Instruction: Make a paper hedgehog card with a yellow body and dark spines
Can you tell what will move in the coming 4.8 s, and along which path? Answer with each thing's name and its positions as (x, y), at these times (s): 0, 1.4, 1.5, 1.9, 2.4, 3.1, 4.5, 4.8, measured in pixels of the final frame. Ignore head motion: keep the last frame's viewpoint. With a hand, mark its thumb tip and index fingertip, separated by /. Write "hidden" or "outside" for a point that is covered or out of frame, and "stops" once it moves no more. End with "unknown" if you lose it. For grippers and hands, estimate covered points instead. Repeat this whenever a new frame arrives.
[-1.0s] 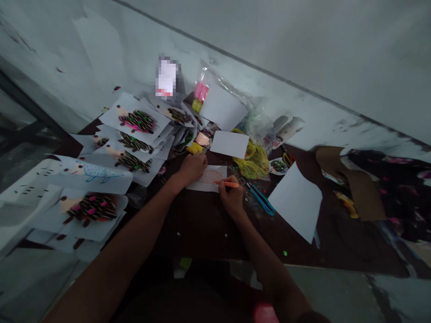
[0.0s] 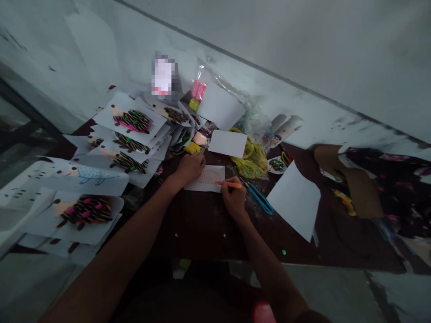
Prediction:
left hand: (202, 162)/(203, 165) (202, 162)/(203, 165) (202, 162)/(204, 165) (202, 162)/(204, 165) (211, 170)/(215, 170) (214, 191)/(222, 174) (211, 191)/(219, 178) (211, 191)/(219, 178)
right hand: (224, 181)/(223, 187) (225, 181)/(226, 187) (229, 179)/(229, 185) (233, 179)/(233, 184) (231, 179)/(232, 186) (227, 181)/(228, 186) stops

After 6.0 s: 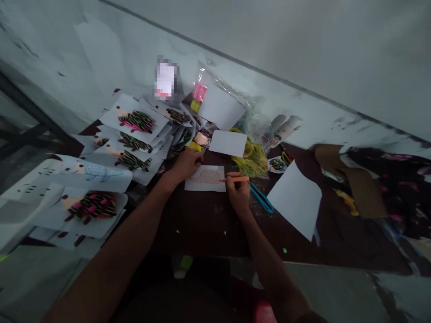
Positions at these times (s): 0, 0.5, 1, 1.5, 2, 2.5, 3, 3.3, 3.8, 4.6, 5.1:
orange marker pen: (235, 179) (222, 180) (224, 179) (219, 180) stops
left hand: (197, 162)/(202, 163) (198, 164)/(200, 165) (199, 159)/(200, 162) (197, 177)/(202, 172) (194, 182)/(202, 171) (194, 181)/(202, 172) (193, 181)/(202, 171) (192, 180)/(202, 171) (188, 169)/(202, 172) (194, 179)/(203, 170) (196, 181)/(203, 171)
right hand: (228, 175)/(227, 179) (214, 177)/(214, 179) (215, 176)/(213, 180) (212, 178)/(210, 180) (210, 178)/(206, 182) (208, 179)/(206, 182) (210, 179)/(206, 181) (210, 179)/(207, 181) (207, 179)/(206, 181) (214, 178)/(212, 181) (210, 179)/(208, 182)

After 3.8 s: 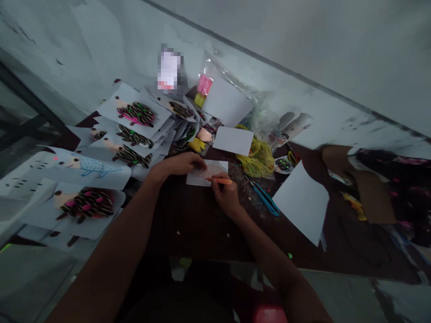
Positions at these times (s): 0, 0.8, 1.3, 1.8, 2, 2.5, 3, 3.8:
left hand: (191, 167)/(205, 170) (197, 177)/(206, 169) (199, 180)/(206, 170) stops

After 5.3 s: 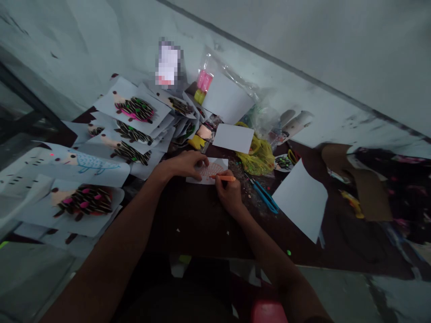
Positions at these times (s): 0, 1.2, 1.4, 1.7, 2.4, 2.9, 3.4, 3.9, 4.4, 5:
orange marker pen: (223, 178) (231, 179) stops
right hand: (217, 175)/(215, 179) (225, 176)/(223, 181) (227, 176)/(225, 180) (226, 175)/(224, 180) (223, 176)/(222, 179) (222, 177)/(222, 181) stops

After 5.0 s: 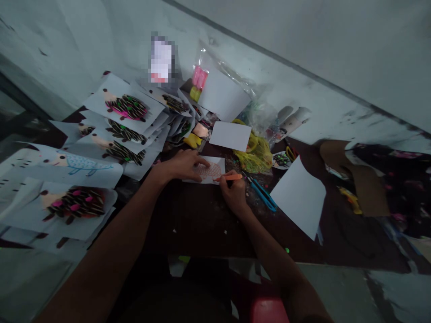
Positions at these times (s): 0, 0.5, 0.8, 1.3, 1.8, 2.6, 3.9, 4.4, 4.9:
orange marker pen: (229, 178) (231, 177) (229, 177) (232, 178) (246, 173) (258, 174) (240, 185) stops
white card with orange hedgehog drawing: (204, 170) (204, 170) (204, 170) (204, 170) (204, 170) (210, 159) (205, 176) (201, 181) (205, 181)
left hand: (200, 179)/(207, 167) (200, 179)/(207, 167) (201, 179)/(208, 167) (200, 179)/(206, 165) (198, 162)/(203, 160) (196, 156)/(195, 151) (194, 159)/(199, 161) (194, 161)/(200, 164) (195, 164)/(198, 165)
right hand: (222, 175)/(221, 181) (224, 174)/(222, 178) (223, 174)/(222, 178) (224, 175)/(223, 180) (240, 169)/(236, 178) (255, 179)/(257, 180) (260, 194)/(261, 190) (269, 187)/(266, 183) (265, 186)/(264, 181)

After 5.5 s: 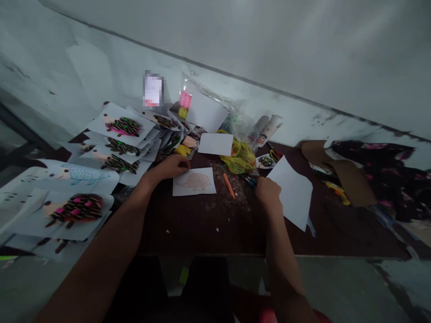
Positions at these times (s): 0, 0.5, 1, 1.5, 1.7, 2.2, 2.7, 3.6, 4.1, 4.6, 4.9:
peach sticky-note pad: (190, 142) (190, 142) (190, 142) (190, 142) (190, 141) (196, 132) (203, 128) (197, 158) (195, 161) (195, 160) (190, 157)
left hand: (185, 169)/(188, 171) (186, 169)/(191, 169) (179, 156)/(188, 149) (182, 160)/(189, 158) (182, 159)/(189, 156) (183, 159)/(189, 155) (191, 151)/(194, 142) (199, 158)/(194, 154) (200, 158)/(196, 158) (200, 160)/(196, 156) (196, 153)/(192, 151)
right hand: (261, 186)/(258, 185) (236, 175)/(238, 175) (200, 164)/(199, 166) (204, 154)/(201, 154) (196, 148)/(193, 142) (201, 133)/(198, 136) (210, 127)/(210, 131) (203, 160)/(205, 161) (203, 158)/(204, 163) (204, 163)/(206, 160) (214, 157)/(215, 161)

